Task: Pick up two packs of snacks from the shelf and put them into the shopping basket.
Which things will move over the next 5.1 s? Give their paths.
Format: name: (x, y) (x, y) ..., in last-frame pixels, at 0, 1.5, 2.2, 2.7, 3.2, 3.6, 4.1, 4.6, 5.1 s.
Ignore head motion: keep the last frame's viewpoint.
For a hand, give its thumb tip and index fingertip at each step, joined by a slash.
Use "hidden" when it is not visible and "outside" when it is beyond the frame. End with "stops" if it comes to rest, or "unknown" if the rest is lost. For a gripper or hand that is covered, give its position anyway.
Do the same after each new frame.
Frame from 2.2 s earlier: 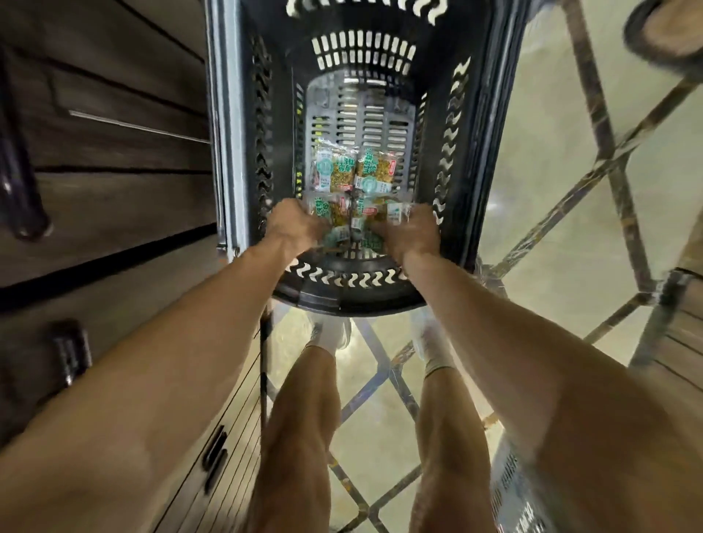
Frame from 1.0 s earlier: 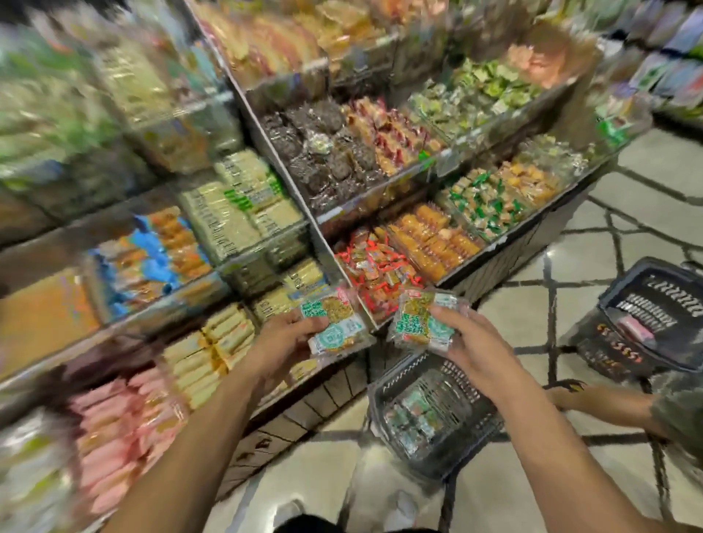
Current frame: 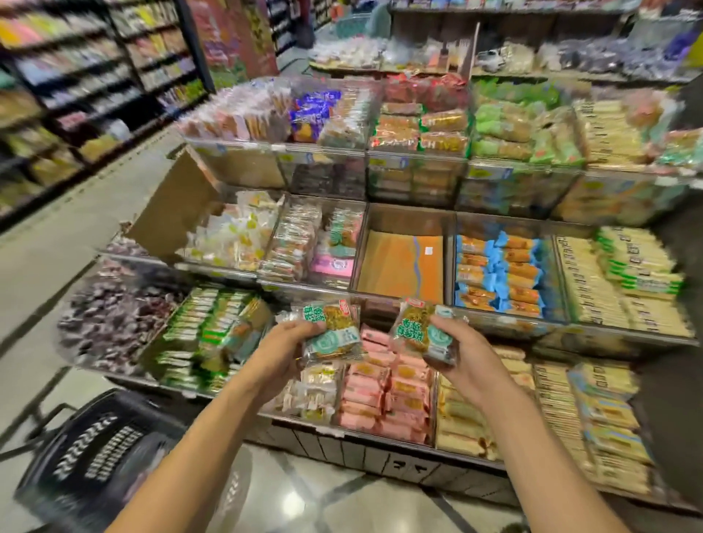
clear snack pack with green label: (328, 331) (343, 241) (341, 231) hidden hidden hidden hidden (340, 232) (340, 232)
clear snack pack with green label: (425, 331) (382, 251) (370, 243) (354, 238) (352, 235) (349, 241) (340, 243) (334, 244) (339, 260)
left hand: (327, 329)/(329, 335) (339, 252)/(323, 237) (340, 222)/(339, 223) (333, 237)/(336, 231) (330, 238)/(335, 230) (328, 242)/(334, 233) (332, 239)/(330, 240) (320, 247)/(326, 242) (326, 266)/(322, 255)
right hand: (429, 320)/(421, 320) (384, 248)/(386, 252) (371, 238)/(373, 247) (359, 235)/(368, 240) (363, 233)/(379, 234) (357, 242)/(365, 227) (344, 237)/(348, 222) (357, 241)/(356, 235) (358, 234)/(366, 232)

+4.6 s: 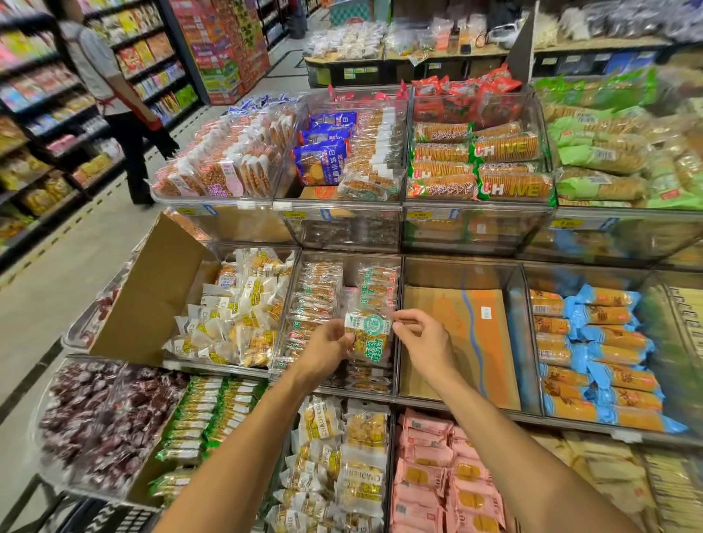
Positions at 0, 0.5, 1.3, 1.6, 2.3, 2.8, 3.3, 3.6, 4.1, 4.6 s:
clear snack pack with green label: (368, 337) (374, 344) (374, 353) (374, 353) (374, 353) (374, 353) hidden hidden hidden hidden
left hand: (349, 336)/(355, 326) (355, 349)/(349, 331) (358, 358)/(352, 326) (362, 354)/(343, 302) (364, 280)/(350, 277) (422, 268)/(412, 252) outside outside unknown
right hand: (397, 325)/(395, 315) (398, 315)/(405, 303) (397, 323)/(402, 307) (400, 325)/(404, 310) (401, 287)/(410, 282) (466, 290)/(495, 279) outside outside unknown

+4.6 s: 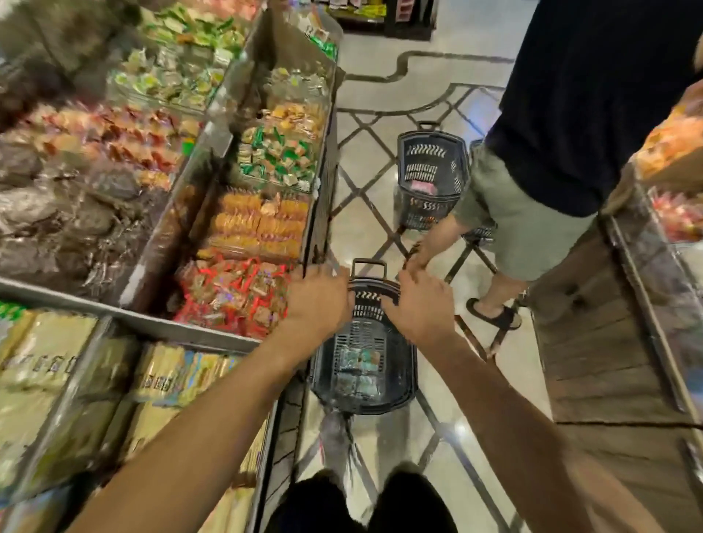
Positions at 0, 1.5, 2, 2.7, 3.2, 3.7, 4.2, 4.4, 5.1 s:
clear snack pack with green label: (348, 358) (351, 356) (351, 357) (348, 346) (360, 299) (320, 288) (130, 481) outside hidden
clear snack pack with green label: (370, 362) (370, 356) (370, 357) (376, 339) (406, 281) (372, 234) (203, 346) (83, 503) outside
left hand: (351, 292)/(337, 273) (350, 359)/(343, 352) (353, 358)/(342, 354) (352, 343)/(345, 344) (369, 289)/(361, 295) (332, 263)/(298, 279) (127, 483)/(144, 469) outside unknown
right hand: (383, 293)/(401, 281) (369, 361)/(386, 354) (368, 358)/(377, 360) (376, 339)/(380, 338) (404, 279)/(404, 283) (374, 230)/(372, 232) (201, 343)/(201, 344) (76, 510)/(86, 497) unknown

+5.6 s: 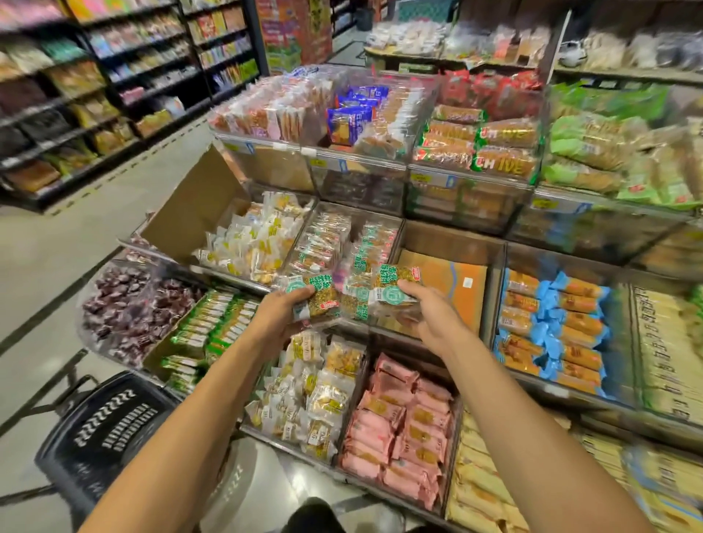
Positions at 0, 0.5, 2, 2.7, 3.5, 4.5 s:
clear snack pack with green label: (313, 297) (307, 266) (358, 280) (360, 284) (355, 268) (365, 266)
clear snack pack with green label: (395, 288) (368, 270) (402, 277) stops
left hand: (316, 292)/(317, 301) (309, 259)/(307, 270) (359, 267)/(352, 265) (355, 265)/(345, 267) (356, 267)/(350, 293) (363, 254)/(357, 280)
right hand: (389, 280)/(406, 284) (370, 266)/(393, 256) (407, 275)/(436, 283) (405, 278)/(431, 284) stops

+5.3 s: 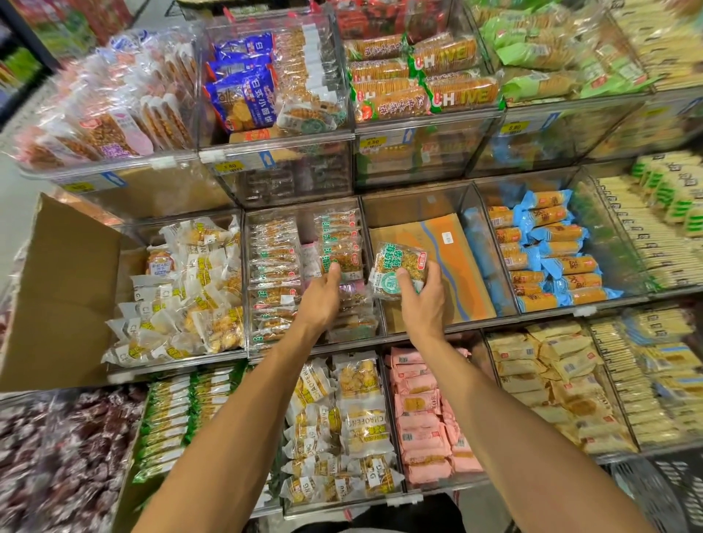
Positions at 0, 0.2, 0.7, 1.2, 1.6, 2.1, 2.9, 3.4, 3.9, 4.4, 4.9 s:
clear snack pack with green label: (399, 269) (387, 253) (346, 274) (349, 274) (349, 274) hidden hidden hidden hidden hidden hidden
left hand: (333, 262)/(350, 295) (329, 259)/(352, 293) (309, 255)/(321, 260) (329, 253)/(325, 266) (333, 250)/(312, 262) (348, 241)/(324, 234) (349, 257)/(318, 266) (449, 231)/(424, 219) outside outside outside
right hand: (402, 269)/(417, 264) (384, 264)/(403, 251) (346, 289)/(353, 263) (372, 259)/(375, 248) (366, 270)/(375, 248) (400, 246)/(413, 230) (422, 260)/(433, 243) (512, 244)/(524, 237) outside outside outside

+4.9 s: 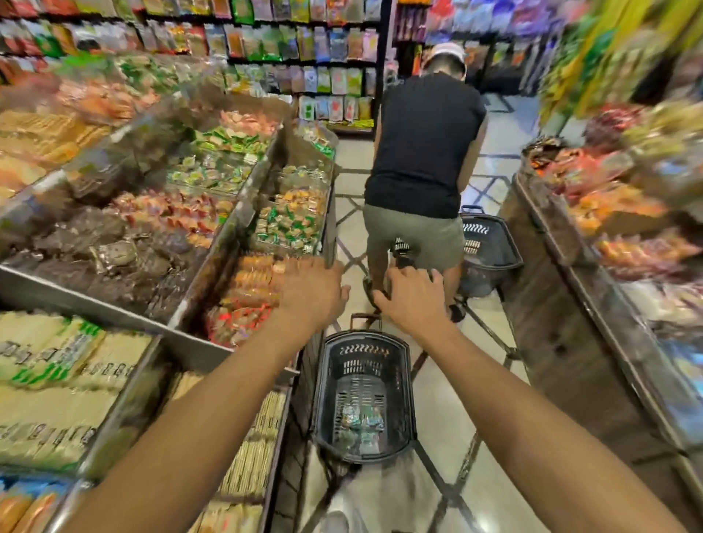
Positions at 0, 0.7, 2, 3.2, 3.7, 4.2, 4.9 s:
clear snack pack with green label: (351, 415) (351, 415) (353, 407) (354, 394) (370, 345) (370, 299) (205, 474)
clear snack pack with green label: (372, 418) (372, 418) (370, 411) (376, 395) (400, 351) (414, 290) (264, 380)
left hand: (346, 287)/(333, 269) (375, 311)/(363, 304) (353, 415)/(342, 410) (355, 396)/(349, 397) (373, 343)/(366, 351) (369, 289)/(360, 307) (194, 455)/(198, 467)
right hand: (375, 289)/(389, 279) (395, 314)/(405, 312) (371, 410)/(380, 403) (370, 396)/(379, 396) (396, 349)/(398, 350) (414, 281)/(410, 290) (260, 374)/(255, 357)

